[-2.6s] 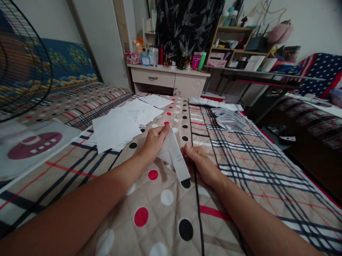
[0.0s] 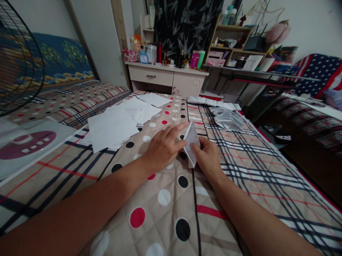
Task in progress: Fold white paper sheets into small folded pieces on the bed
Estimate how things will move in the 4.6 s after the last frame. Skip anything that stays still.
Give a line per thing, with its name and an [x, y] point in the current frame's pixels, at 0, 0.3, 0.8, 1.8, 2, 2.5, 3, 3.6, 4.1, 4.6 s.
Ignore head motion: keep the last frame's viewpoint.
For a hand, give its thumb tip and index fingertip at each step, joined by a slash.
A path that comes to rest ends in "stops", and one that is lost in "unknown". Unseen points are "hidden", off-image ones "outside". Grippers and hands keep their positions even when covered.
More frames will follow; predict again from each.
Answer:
folded white paper sheet: [192, 144] [185, 147] [186, 141] [184, 150] [183, 151] [183, 154] [184, 155] [182, 158] [180, 155] [178, 155]
left hand: [181, 147]/[186, 145] [176, 149]/[179, 150] [184, 149]/[181, 148] [178, 142]/[179, 140] [179, 142]/[180, 143] [179, 142]/[181, 144] [181, 142]/[182, 144] [182, 144]/[184, 147] [182, 140]/[181, 140] [181, 140]/[181, 142]
right hand: [192, 145]/[190, 146] [189, 143]/[190, 152] [195, 135]/[192, 146] [185, 143]/[188, 147] [185, 140]/[190, 149] [185, 142]/[191, 151] [184, 141]/[186, 136] [184, 145]/[192, 153] [184, 146]/[187, 151] [186, 142]/[187, 151]

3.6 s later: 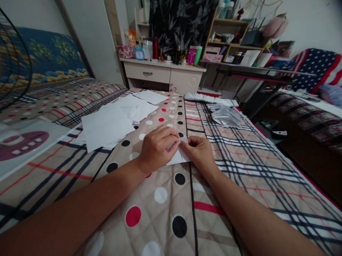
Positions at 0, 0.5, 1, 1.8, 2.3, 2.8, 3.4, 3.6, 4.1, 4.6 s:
left hand: [178, 141]/[180, 144] [179, 137]/[178, 138] [178, 137]/[177, 139] [176, 141]/[182, 135] [177, 141]/[181, 141] [181, 141]/[186, 143] [180, 141]/[178, 142] [178, 139]/[177, 141] [176, 138]/[175, 143] [185, 146]/[177, 146]
right hand: [181, 142]/[188, 150] [180, 143]/[184, 148] [182, 139]/[184, 149] [184, 142]/[183, 144] [183, 139]/[185, 148] [181, 140]/[185, 150] [177, 145]/[176, 148] [178, 143]/[178, 149] [178, 142]/[178, 146] [180, 140]/[181, 145]

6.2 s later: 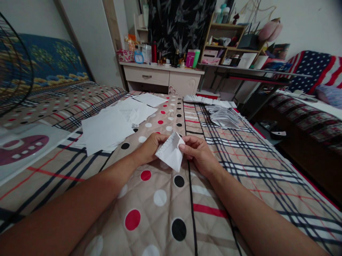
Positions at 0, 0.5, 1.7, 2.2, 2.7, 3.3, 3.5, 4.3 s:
folded white paper sheet: [171, 151] [180, 142] [181, 147] [180, 149] [178, 150] [179, 152] [177, 153] [172, 154]
left hand: [177, 151]/[177, 152] [172, 140]/[175, 129] [173, 141]/[173, 142] [175, 142]/[178, 144] [178, 139]/[177, 138] [180, 138]/[180, 135] [181, 139]/[181, 137] [181, 139]/[178, 136]
right hand: [179, 146]/[179, 144] [186, 135]/[190, 146] [181, 139]/[185, 147] [182, 140]/[183, 145] [183, 139]/[181, 144] [187, 137]/[186, 143] [184, 139]/[185, 143] [177, 142]/[181, 144]

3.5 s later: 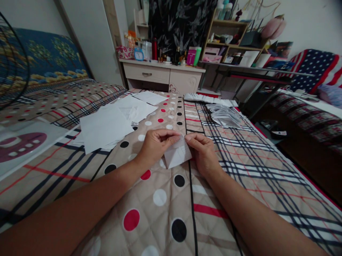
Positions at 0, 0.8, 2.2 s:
folded white paper sheet: [177, 152] [172, 153] [175, 136]
left hand: [181, 138]/[182, 136] [181, 138]/[178, 134] [177, 138]/[172, 136]
right hand: [185, 138]/[186, 141] [178, 141]/[182, 143] [179, 144]/[182, 145]

